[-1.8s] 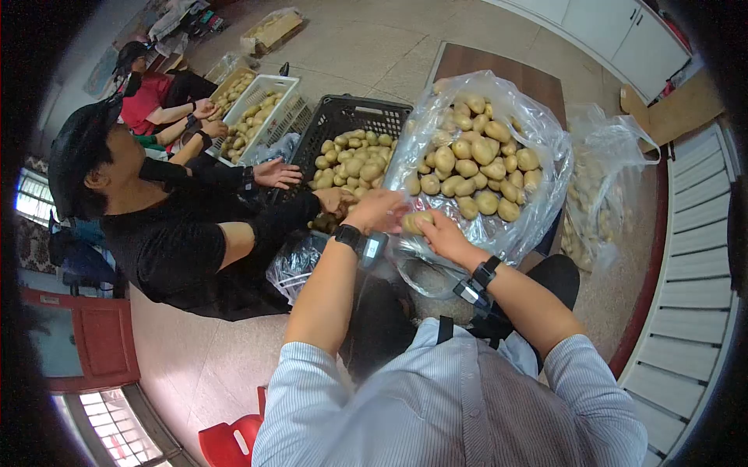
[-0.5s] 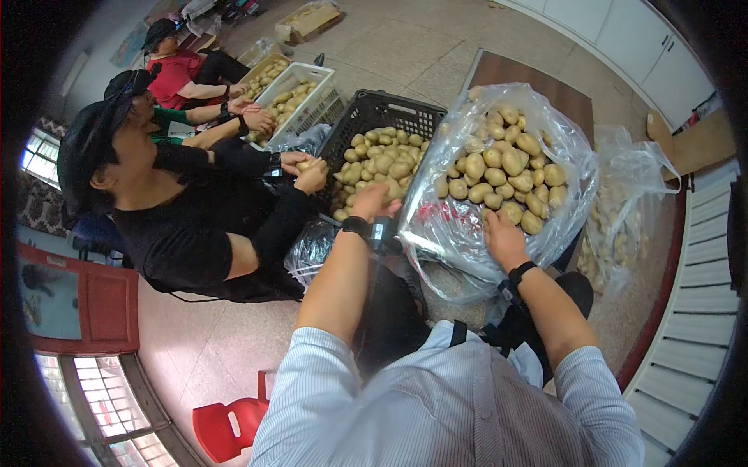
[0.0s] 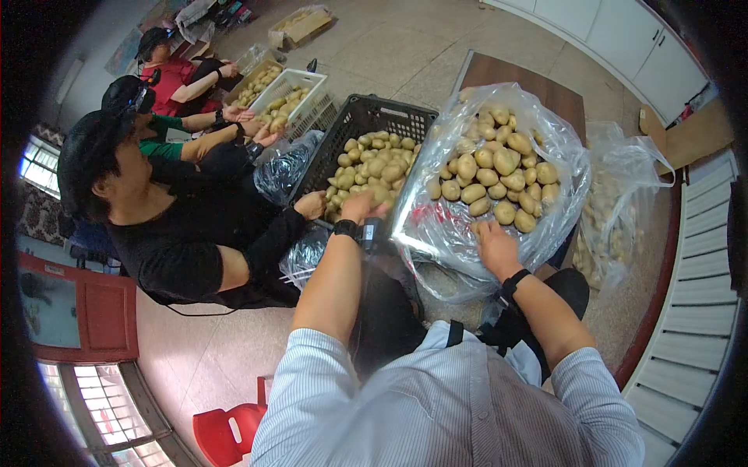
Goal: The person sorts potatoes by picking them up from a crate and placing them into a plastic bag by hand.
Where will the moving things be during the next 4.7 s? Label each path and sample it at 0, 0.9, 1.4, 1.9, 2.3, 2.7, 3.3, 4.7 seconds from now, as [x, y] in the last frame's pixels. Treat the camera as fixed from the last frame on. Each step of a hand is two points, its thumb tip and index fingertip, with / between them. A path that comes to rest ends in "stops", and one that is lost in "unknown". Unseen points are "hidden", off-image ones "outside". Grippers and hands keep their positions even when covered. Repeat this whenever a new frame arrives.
yellow potato: [478, 228] [472, 223] [436, 216] [427, 198] [402, 189] [379, 191] hidden hidden
yellow potato: [479, 207] [479, 207] [479, 207] [479, 207] [480, 205] hidden hidden [449, 218]
left hand: [374, 205]/[369, 199] [421, 191]/[420, 193] [439, 199]/[438, 206] [419, 187]/[424, 190] [409, 204]/[402, 184] [387, 199]/[374, 188] [382, 192]/[372, 197] [449, 202]/[449, 211]
right hand: [483, 238]/[482, 230] [476, 219]/[468, 221] [440, 210]/[447, 227] [454, 215]/[460, 208] [478, 225]/[479, 208] [479, 233]/[480, 223] [486, 251]/[485, 242] [441, 224]/[444, 205]

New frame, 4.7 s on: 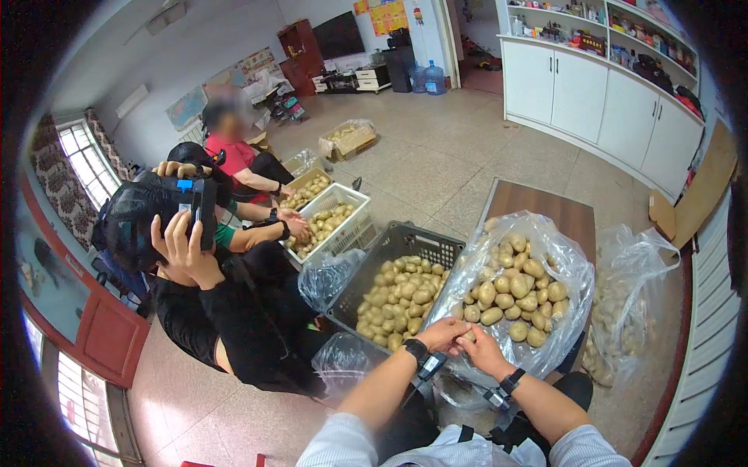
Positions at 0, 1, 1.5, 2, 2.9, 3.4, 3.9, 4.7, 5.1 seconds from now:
yellow potato: [518, 332] [518, 332] [514, 336] [512, 340] [507, 347] [506, 348] [505, 349] [467, 332] [456, 336]
left hand: [468, 324]/[468, 331] [420, 315]/[421, 301] [410, 315]/[407, 309] [412, 321]/[393, 322] [406, 323]/[391, 322] [419, 314]/[416, 309] [425, 307]/[432, 315] [459, 318]/[459, 326] [462, 322]/[464, 331]
right hand: [460, 342]/[465, 326] [512, 346]/[519, 327] [512, 348]/[519, 332] [511, 350]/[515, 338] [506, 357]/[512, 344] [509, 360]/[508, 351] [504, 359]/[502, 345] [463, 340]/[469, 331] [465, 338]/[469, 331]

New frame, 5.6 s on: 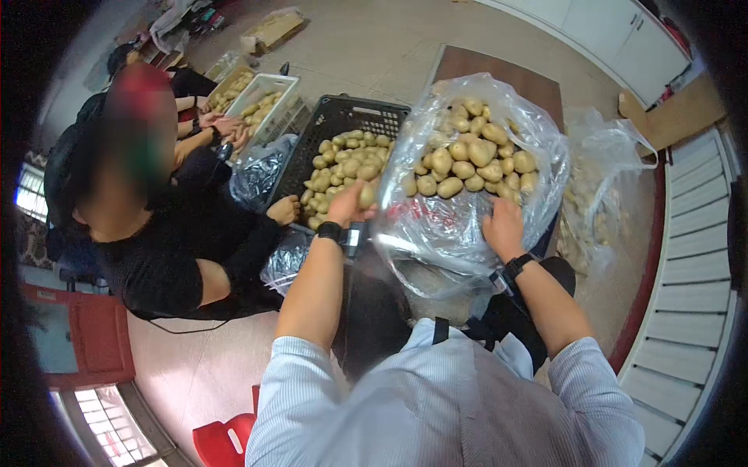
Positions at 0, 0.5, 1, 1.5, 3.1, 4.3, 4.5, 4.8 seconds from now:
yellow potato: [367, 196] [356, 197] [351, 198] [349, 199] hidden hidden hidden hidden
yellow potato: [500, 213] [495, 214] [494, 213] [493, 217] [479, 225] [410, 216] [402, 207] [383, 199]
left hand: [360, 181]/[369, 188] [346, 185]/[353, 192] [344, 191]/[345, 197] [339, 196]/[338, 199] [348, 197]/[346, 196] [414, 196]/[417, 202] [406, 192]/[407, 196] [385, 185]/[386, 186]
right hand: [490, 216]/[495, 201] [494, 224]/[497, 208] [493, 225]/[500, 207] [492, 227]/[499, 213] [481, 235]/[483, 215] [424, 211]/[420, 207] [440, 212]/[442, 203] [492, 204]/[498, 190]

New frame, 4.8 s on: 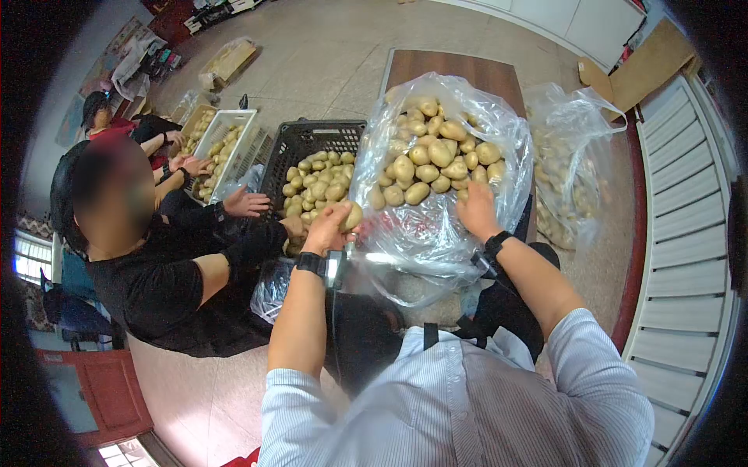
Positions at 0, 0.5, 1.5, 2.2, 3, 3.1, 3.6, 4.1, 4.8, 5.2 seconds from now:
yellow potato: [352, 217] [332, 217] [329, 219] hidden hidden hidden hidden hidden hidden hidden
yellow potato: [464, 195] [461, 194] [436, 241] [432, 242] [427, 243] [421, 242] [380, 230] [352, 215] hidden hidden
oblong yellow potato: [399, 259] [399, 259] [399, 259] [399, 259] [399, 259] [399, 259] [399, 259] [424, 243] [436, 236] [438, 232]
left hand: [349, 204]/[351, 205] [327, 209]/[328, 212] [323, 211]/[327, 214] [331, 229]/[318, 230] [339, 208]/[341, 209] [350, 207]/[353, 210] [384, 211]/[388, 218] [353, 202]/[357, 204] [326, 220]/[321, 220] [321, 223]/[313, 230]
right hand: [460, 202]/[464, 187] [461, 201]/[474, 167] [439, 248]/[443, 220] [441, 240]/[440, 235] [428, 248]/[436, 237] [421, 247]/[428, 237] [388, 232]/[386, 223] [440, 230]/[442, 209] [445, 235]/[450, 213] [438, 232]/[448, 214]

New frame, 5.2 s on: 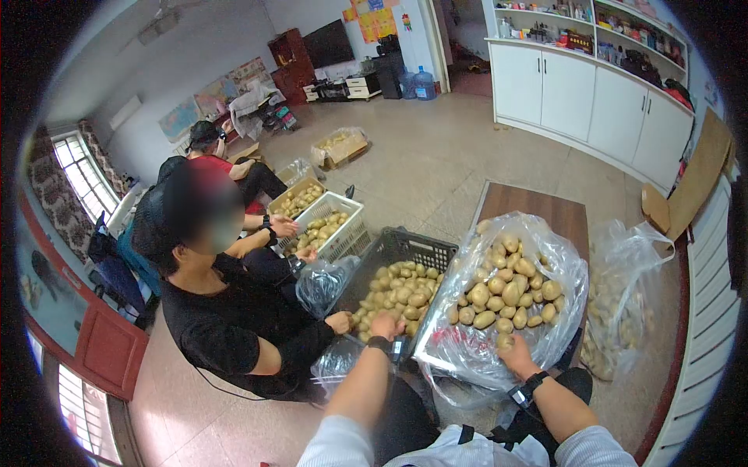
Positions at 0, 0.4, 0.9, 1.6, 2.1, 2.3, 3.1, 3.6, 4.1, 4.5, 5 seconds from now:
oblong yellow potato: [505, 342] [487, 338] [456, 338] [417, 313] hidden hidden hidden hidden hidden hidden hidden
clear plastic bag of potatoes: [506, 299] [506, 299] [506, 299] [506, 299] [506, 299] [506, 303] [497, 310] stops
yellow potato: hidden hidden hidden [496, 335] [496, 335] [496, 335] [496, 335] [496, 335] [496, 335] [496, 335] [470, 347]
left hand: [402, 322]/[394, 325] [427, 320]/[425, 314] [461, 323]/[462, 328] [419, 317]/[413, 309] [407, 322]/[394, 319] [412, 322]/[404, 323] [408, 318]/[409, 317] [413, 313]/[414, 313] [418, 310]/[422, 313] stops
right hand: [496, 350]/[508, 338] [481, 348]/[486, 340] [465, 327]/[461, 340] [478, 363]/[482, 362] [479, 390]/[490, 363] [496, 376]/[498, 371] [486, 360]/[485, 351] [476, 372]/[479, 367] [476, 384]/[479, 379] [468, 378]/[472, 363] [482, 359]/[474, 351]

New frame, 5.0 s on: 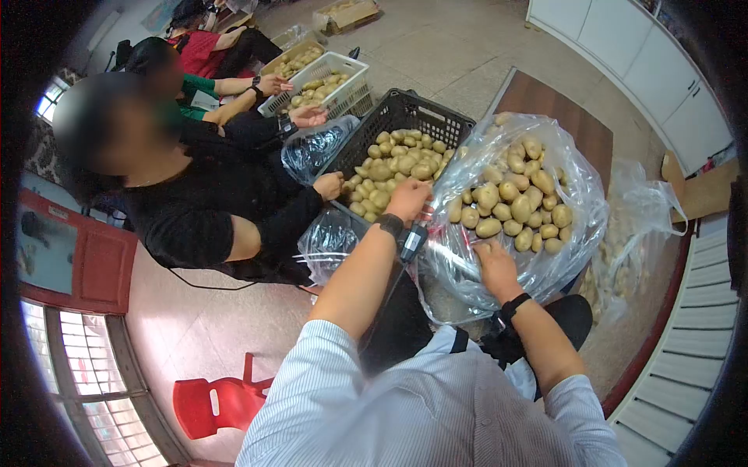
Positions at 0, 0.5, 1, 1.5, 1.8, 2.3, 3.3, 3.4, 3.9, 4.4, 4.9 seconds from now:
yellow potato: [482, 246] [485, 263] [479, 254] [470, 240] [465, 225] [440, 205] [407, 192] hidden hidden hidden hidden
yellow potato: [489, 228] [489, 228] [489, 228] [489, 228] [489, 228] [489, 228] [489, 228] [486, 237] [488, 254] [475, 251] [462, 234]
left hand: [430, 187]/[432, 192] [433, 189]/[433, 193] [442, 194]/[441, 201] [457, 200]/[454, 209] [469, 203]/[466, 216] [441, 207]/[444, 193] [396, 182]/[401, 183] [393, 183]/[398, 183] [411, 183]/[411, 182] [439, 196]/[438, 199] [466, 218]/[464, 225]
right hand: [487, 261]/[480, 249] [489, 273]/[486, 253] [486, 246]/[478, 247] [478, 227]/[470, 241] [465, 226]/[468, 222] [467, 249]/[473, 235] [489, 246]/[489, 227] [489, 250]/[489, 231] [487, 264]/[493, 248] [474, 248]/[473, 255] [464, 236]/[461, 230]

